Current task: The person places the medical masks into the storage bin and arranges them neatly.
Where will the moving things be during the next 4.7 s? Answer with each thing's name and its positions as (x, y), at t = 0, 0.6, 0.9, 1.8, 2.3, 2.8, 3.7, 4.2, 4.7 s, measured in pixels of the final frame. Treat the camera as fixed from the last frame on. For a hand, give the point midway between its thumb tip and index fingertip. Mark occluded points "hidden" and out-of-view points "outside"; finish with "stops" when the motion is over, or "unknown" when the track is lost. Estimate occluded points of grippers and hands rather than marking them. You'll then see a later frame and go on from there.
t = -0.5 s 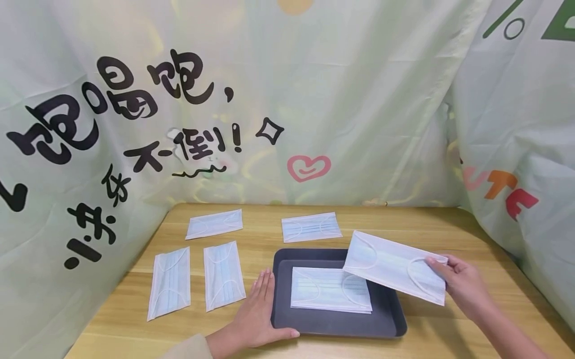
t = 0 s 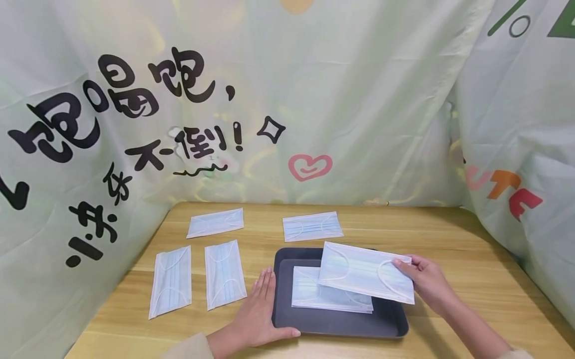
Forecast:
light blue medical mask: (367, 272) (343, 279) (333, 284) stops
right hand: (399, 264) (369, 267) (359, 270) (365, 268) (372, 263) (386, 279) (393, 305) stops

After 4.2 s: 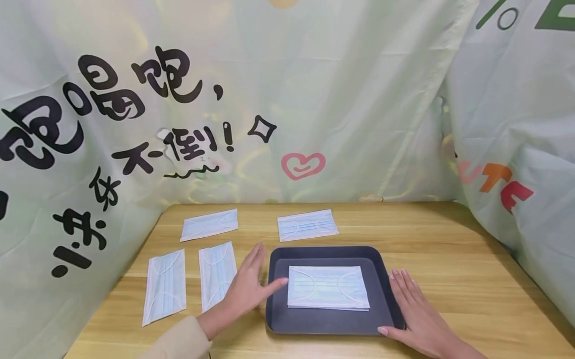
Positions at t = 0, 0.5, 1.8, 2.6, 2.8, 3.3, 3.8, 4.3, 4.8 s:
light blue medical mask: (307, 225) (307, 225) (307, 227) (307, 227) (307, 226) (304, 227) (300, 225) (292, 224) (285, 222)
left hand: (280, 262) (276, 223) (283, 228) (285, 235) (285, 236) (282, 232) (279, 225) (271, 219) (268, 214)

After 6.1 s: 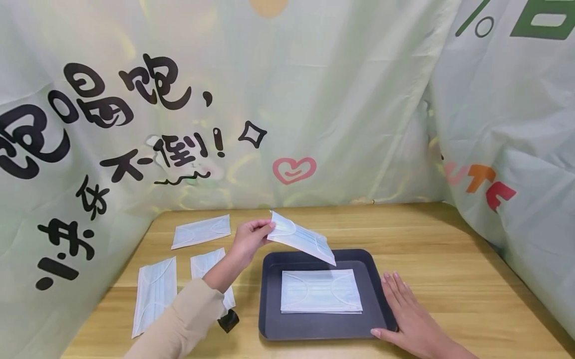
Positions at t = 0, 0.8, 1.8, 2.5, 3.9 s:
light blue medical mask: (302, 238) (326, 269) (320, 288) stops
left hand: (279, 226) (303, 255) (289, 290) (285, 294) (238, 261)

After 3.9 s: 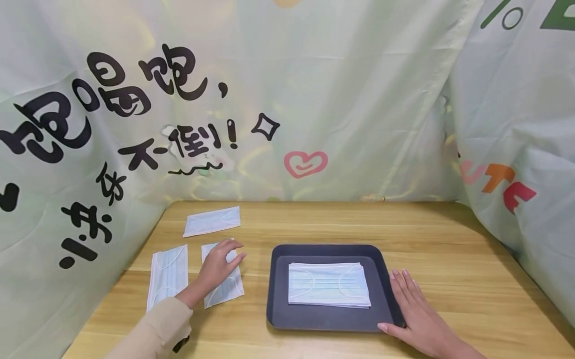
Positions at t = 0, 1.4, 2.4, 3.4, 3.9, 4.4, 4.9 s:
light blue medical mask: (224, 278) (222, 272) (231, 272) (235, 269) (233, 268) (232, 260) (237, 251)
left hand: (248, 252) (224, 243) (222, 250) (218, 253) (212, 254) (206, 249) (212, 250)

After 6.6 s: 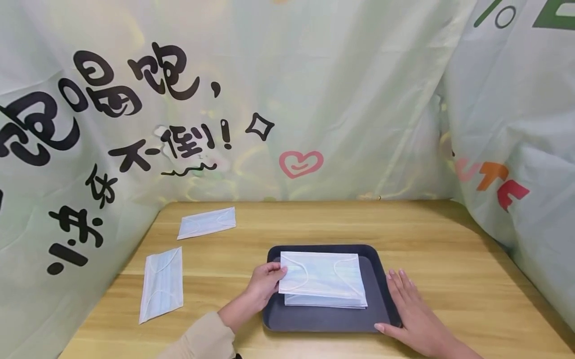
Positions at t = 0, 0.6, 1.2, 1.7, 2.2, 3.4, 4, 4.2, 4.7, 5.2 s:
left hand: (293, 270) (297, 273) (290, 274) (282, 272) (266, 270) (217, 263) (191, 263) (184, 262) (175, 258) (171, 260)

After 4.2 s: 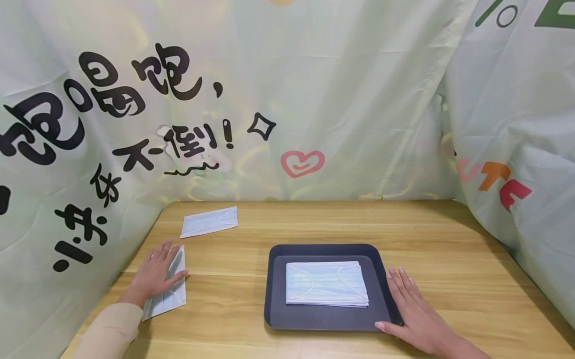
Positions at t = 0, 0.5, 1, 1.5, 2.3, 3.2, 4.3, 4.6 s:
light blue medical mask: (170, 288) (167, 283) (171, 280) (177, 282) (184, 284) (197, 286) (219, 265) (221, 260)
left hand: (187, 261) (178, 257) (173, 258) (172, 260) (171, 273) (180, 269) (192, 262) (195, 263)

